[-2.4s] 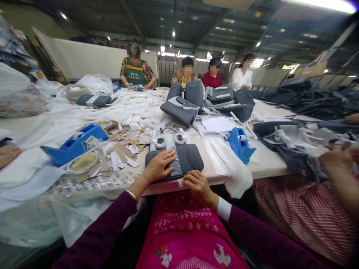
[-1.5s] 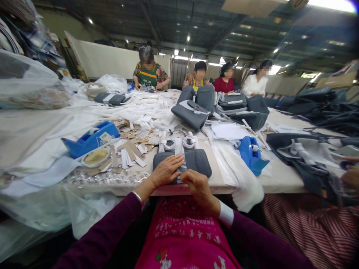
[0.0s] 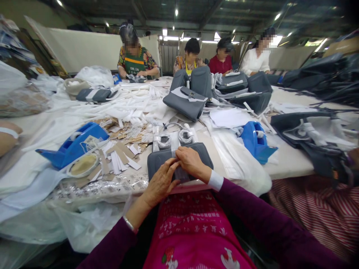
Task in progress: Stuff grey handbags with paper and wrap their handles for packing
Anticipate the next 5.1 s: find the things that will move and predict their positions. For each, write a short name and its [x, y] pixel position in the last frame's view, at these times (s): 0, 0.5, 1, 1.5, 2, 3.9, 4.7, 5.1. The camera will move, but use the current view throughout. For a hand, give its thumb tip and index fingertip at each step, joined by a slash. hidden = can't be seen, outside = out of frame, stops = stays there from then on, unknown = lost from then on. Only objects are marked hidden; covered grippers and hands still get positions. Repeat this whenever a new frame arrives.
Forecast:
translucent wrapping strip: [177, 161] [186, 159] [186, 155] [187, 153] [187, 154] [181, 164] [187, 155] [192, 153]
left hand: [178, 180]/[181, 164] [175, 186]/[187, 174] [175, 185]/[187, 175] [176, 185]/[187, 175] [178, 185]/[187, 175] [178, 185]/[185, 175] [175, 183]/[188, 174] [178, 184]/[189, 174]
right hand: [178, 161]/[178, 159] [188, 157]/[186, 158] [281, 135]/[278, 139] [280, 138]/[280, 136] [275, 153]/[273, 157] [172, 158]/[174, 161] [277, 136]/[276, 140] [281, 142]/[282, 142]

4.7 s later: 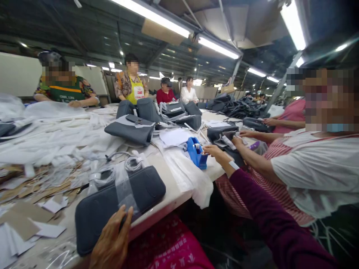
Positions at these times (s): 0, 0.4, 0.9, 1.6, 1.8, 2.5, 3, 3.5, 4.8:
grey handbag with wrapped handles: [120, 200] [122, 197] [122, 204] [124, 201] [124, 201] [125, 200] [125, 200] [125, 210] [149, 184]
translucent wrapping strip: [124, 191] [130, 187] [120, 195] [116, 208] [116, 209] [120, 196] [120, 199] [120, 199] hidden
left hand: [121, 231]/[134, 212] [124, 231]/[135, 211] [125, 231]/[134, 211] [123, 234]/[132, 213] [124, 234]/[133, 213] [125, 233]/[134, 212] [92, 214]/[72, 204] [97, 209]/[88, 191] [159, 175]/[154, 178]
right hand: [203, 148]/[204, 151] [206, 152]/[207, 152] [209, 167]/[210, 170] [114, 204]/[121, 203] [116, 204]/[121, 204] [128, 161]/[126, 159] [152, 174]/[149, 175] [152, 189]/[151, 180] [153, 193]/[159, 174]

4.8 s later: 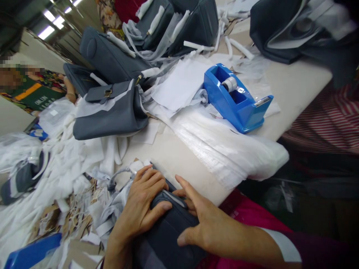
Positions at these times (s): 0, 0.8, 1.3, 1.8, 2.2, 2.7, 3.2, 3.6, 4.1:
grey handbag with wrapped handles: [163, 228] [148, 227] [145, 203] [141, 198] [138, 197] [158, 228] [161, 225] stops
white foam insert: hidden hidden [90, 172] [74, 168] outside [228, 206] [209, 210] [198, 205] [193, 197]
left hand: [173, 203]/[170, 196] [177, 211]/[165, 199] [173, 186]/[170, 184] [173, 182]/[176, 175] [179, 188]/[166, 185] [165, 206]/[161, 199] [164, 207]/[162, 197] [167, 197]/[166, 190] [169, 200]/[170, 192]

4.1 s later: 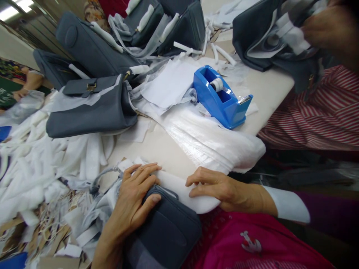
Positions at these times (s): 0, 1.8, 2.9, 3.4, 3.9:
grey handbag with wrapped handles: [154, 224] [152, 237] [143, 213] [114, 251] outside
left hand: [162, 194]/[162, 188] [153, 189]/[157, 190] [161, 182]/[159, 188] unknown
right hand: [206, 195]/[191, 202] [105, 209]/[89, 210] [163, 202]/[157, 199] unknown

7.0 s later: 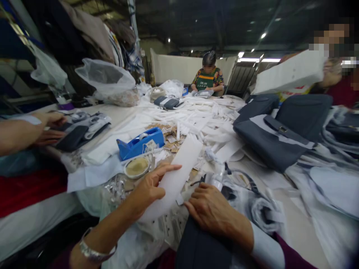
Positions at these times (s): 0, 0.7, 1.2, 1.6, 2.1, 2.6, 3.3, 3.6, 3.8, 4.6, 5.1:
grey handbag with wrapped handles: [219, 239] [214, 243] [215, 245] [214, 253] [215, 251] [217, 256] [214, 249] [213, 252] [215, 253] [215, 246] [227, 254]
white foam insert: [174, 178] [153, 245] [173, 247] [165, 268] [164, 266] [164, 248] [184, 228] [186, 227] [183, 225] hidden hidden
left hand: [165, 192]/[180, 168] [157, 243]/[176, 204] [184, 233]/[194, 197] [180, 232]/[195, 202] [182, 230]/[195, 199] outside [183, 245]/[189, 224] [188, 234]/[195, 227] [186, 234]/[190, 221] [209, 255]/[192, 206] [199, 233]/[193, 206]
right hand: [185, 206]/[193, 214] [192, 205]/[199, 219] [190, 213]/[197, 227] [182, 213]/[188, 223] [182, 211]/[190, 221] [184, 212]/[194, 223] [185, 212]/[186, 223] [185, 214]/[180, 220] [183, 226]/[189, 228] [180, 219]/[187, 227] [215, 177]/[207, 173]

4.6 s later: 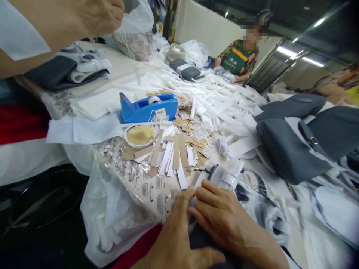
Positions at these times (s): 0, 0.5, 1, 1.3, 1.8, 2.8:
grey handbag with wrapped handles: [222, 243] [235, 256] outside outside outside hidden
left hand: [220, 257]/[203, 196] [207, 227]/[201, 195] [217, 235]/[204, 196] [248, 263]/[224, 208] outside/[241, 231] outside
right hand: [192, 210]/[197, 220] [272, 180]/[258, 171] outside outside outside unknown

